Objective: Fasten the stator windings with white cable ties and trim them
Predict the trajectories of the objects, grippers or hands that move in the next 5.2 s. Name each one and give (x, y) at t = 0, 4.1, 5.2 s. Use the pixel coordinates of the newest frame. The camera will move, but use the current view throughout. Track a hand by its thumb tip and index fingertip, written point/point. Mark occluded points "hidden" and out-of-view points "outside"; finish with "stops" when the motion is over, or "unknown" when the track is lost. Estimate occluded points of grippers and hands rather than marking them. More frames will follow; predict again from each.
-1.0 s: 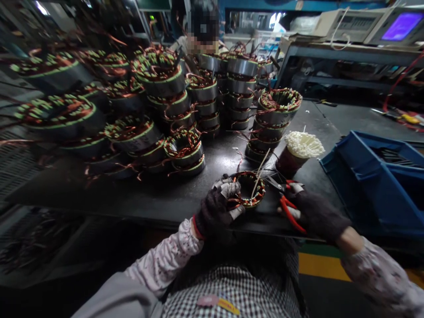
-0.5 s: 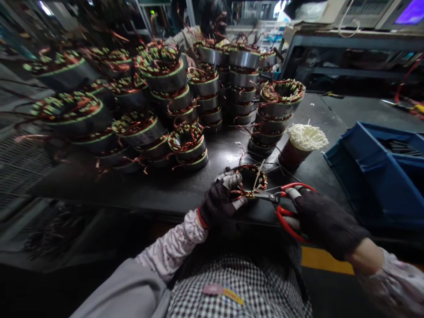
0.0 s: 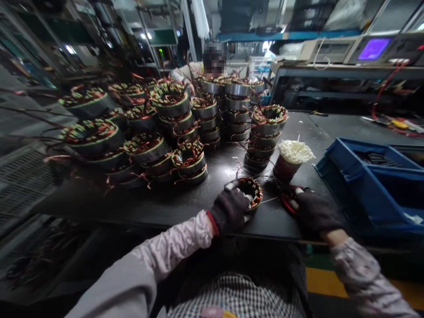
copper-wound stator: (248, 193) (302, 93) (302, 93)
copper-wound stator: (188, 158) hidden (243, 197)
right hand: (288, 198)/(292, 197) (280, 184)/(279, 184) unknown

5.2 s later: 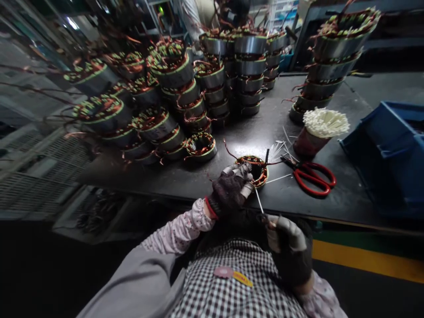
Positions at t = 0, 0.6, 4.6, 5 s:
left hand: (249, 182)/(253, 176) (255, 183)/(255, 186) (247, 180)/(250, 171) (248, 181)/(249, 172)

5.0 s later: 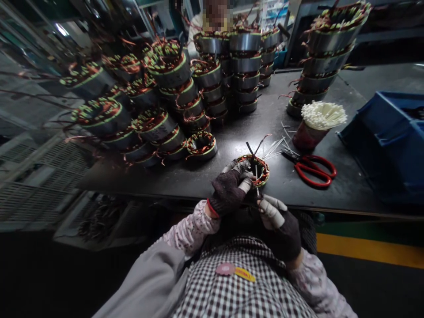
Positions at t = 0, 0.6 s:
left hand: (250, 177)/(251, 168) (254, 185)/(258, 184)
right hand: (259, 210)/(252, 202) (256, 186)/(252, 184)

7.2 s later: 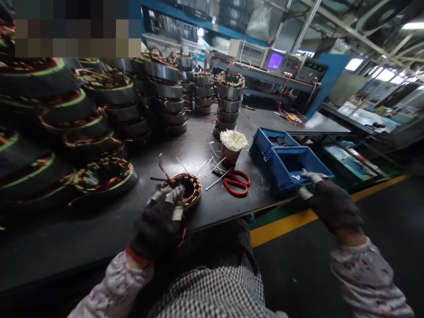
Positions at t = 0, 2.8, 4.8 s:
yellow-handled screwdriver: hidden (196, 239) (249, 184)
right hand: (294, 184)/(293, 173) (201, 245)/(200, 230) (205, 248)/(196, 237)

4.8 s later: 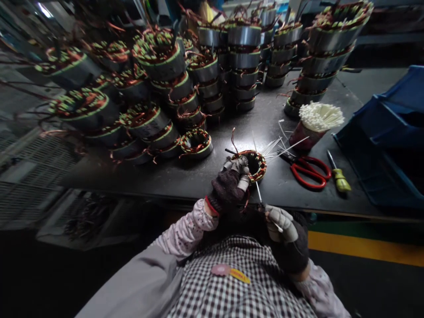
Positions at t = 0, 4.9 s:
copper-wound stator: (250, 167) (248, 138)
left hand: (246, 174)/(247, 162) (207, 143)/(207, 149)
right hand: (263, 222)/(257, 210) (285, 175)/(283, 161)

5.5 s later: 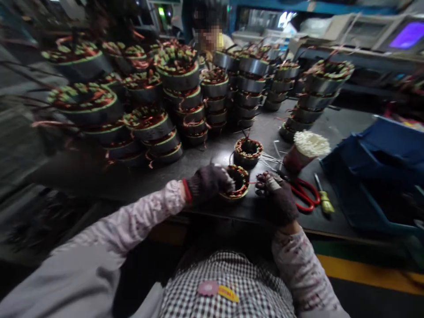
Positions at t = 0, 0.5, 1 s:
copper-wound stator: (234, 182) (240, 185) (243, 186)
left hand: (228, 188)/(229, 196) (241, 200)/(239, 197) (244, 199)/(246, 185)
right hand: (268, 172)/(267, 176) (318, 152)/(319, 154) unknown

